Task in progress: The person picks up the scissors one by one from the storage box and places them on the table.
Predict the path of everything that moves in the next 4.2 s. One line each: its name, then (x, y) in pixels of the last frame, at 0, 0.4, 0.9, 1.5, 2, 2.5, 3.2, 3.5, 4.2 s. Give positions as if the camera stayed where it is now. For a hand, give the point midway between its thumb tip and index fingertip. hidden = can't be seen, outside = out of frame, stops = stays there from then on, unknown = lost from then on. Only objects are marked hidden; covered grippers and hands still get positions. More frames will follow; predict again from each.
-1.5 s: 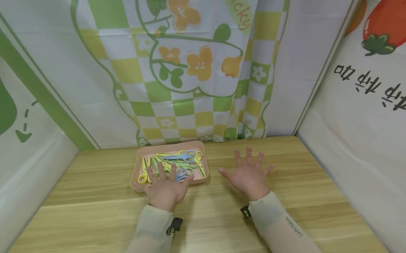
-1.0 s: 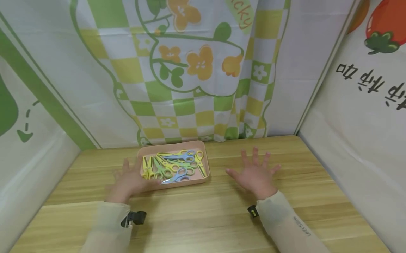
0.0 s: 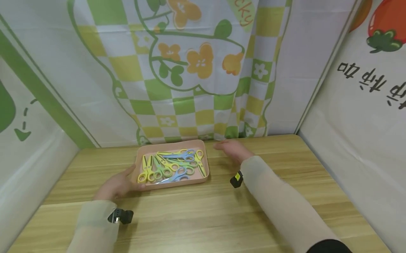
blue safety scissors: (181, 156) (181, 156) (181, 156) (188, 161) (191, 161) (203, 144) (232, 148) (235, 155) (238, 160)
right hand: (209, 144) (196, 147) (192, 153) (198, 157) (200, 157) (208, 146) (239, 148) (243, 154) (230, 162)

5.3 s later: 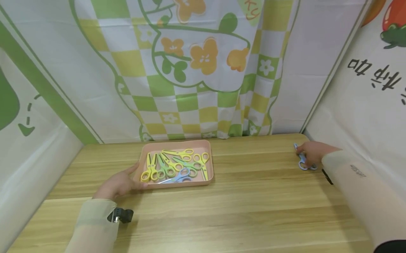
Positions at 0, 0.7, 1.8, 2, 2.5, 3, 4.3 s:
blue safety scissors: (177, 178) (177, 178) (175, 179) (180, 176) (184, 174) (185, 173) (191, 169)
right hand: (291, 159) (275, 148) (179, 177) (180, 174) (184, 161) (187, 155) (194, 158)

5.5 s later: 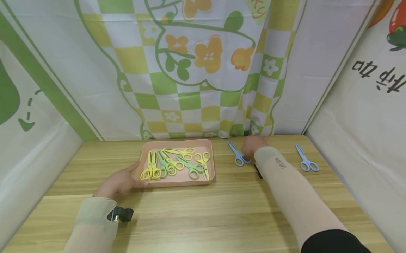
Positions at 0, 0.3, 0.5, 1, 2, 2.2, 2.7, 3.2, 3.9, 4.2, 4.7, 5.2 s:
blue safety scissors: (238, 155) (239, 157) (238, 158) (256, 159) (284, 160) (286, 161) stops
right hand: (241, 152) (235, 151) (232, 156) (249, 156) (277, 158) (278, 158) (279, 157) (281, 155) (279, 158) (266, 151) (200, 166) (195, 158)

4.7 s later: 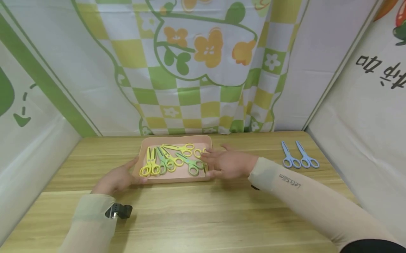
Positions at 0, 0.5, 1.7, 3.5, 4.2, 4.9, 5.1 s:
green safety scissors: (190, 163) (190, 163) (192, 164) hidden (260, 155) (272, 155) (271, 155)
right hand: (199, 163) (195, 154) (198, 164) unknown

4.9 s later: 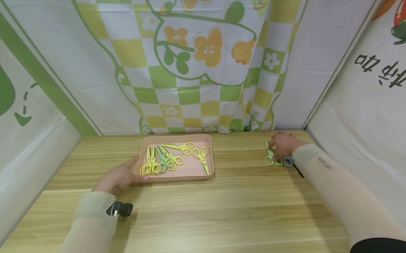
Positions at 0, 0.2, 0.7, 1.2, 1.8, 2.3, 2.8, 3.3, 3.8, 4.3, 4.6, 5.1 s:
yellow safety scissors: (202, 160) (202, 160) (202, 160) (202, 160) (197, 165) (190, 165) (191, 165) (193, 164) (193, 167) (194, 166) (196, 149) (218, 139)
right hand: (263, 153) (262, 149) (244, 126) (203, 156) (196, 165) (190, 166) (194, 154) (201, 154) (200, 159) (204, 158) (202, 150) (225, 142)

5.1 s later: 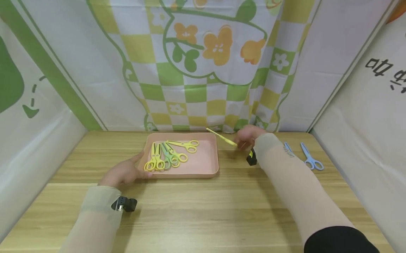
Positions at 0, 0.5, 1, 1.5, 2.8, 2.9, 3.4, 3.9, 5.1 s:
yellow safety scissors: (225, 139) (240, 150) (239, 155) (249, 155) (259, 156) stops
right hand: (229, 142) (247, 148) (232, 151) (243, 155) (228, 133) (215, 135) (168, 167) (170, 168) unknown

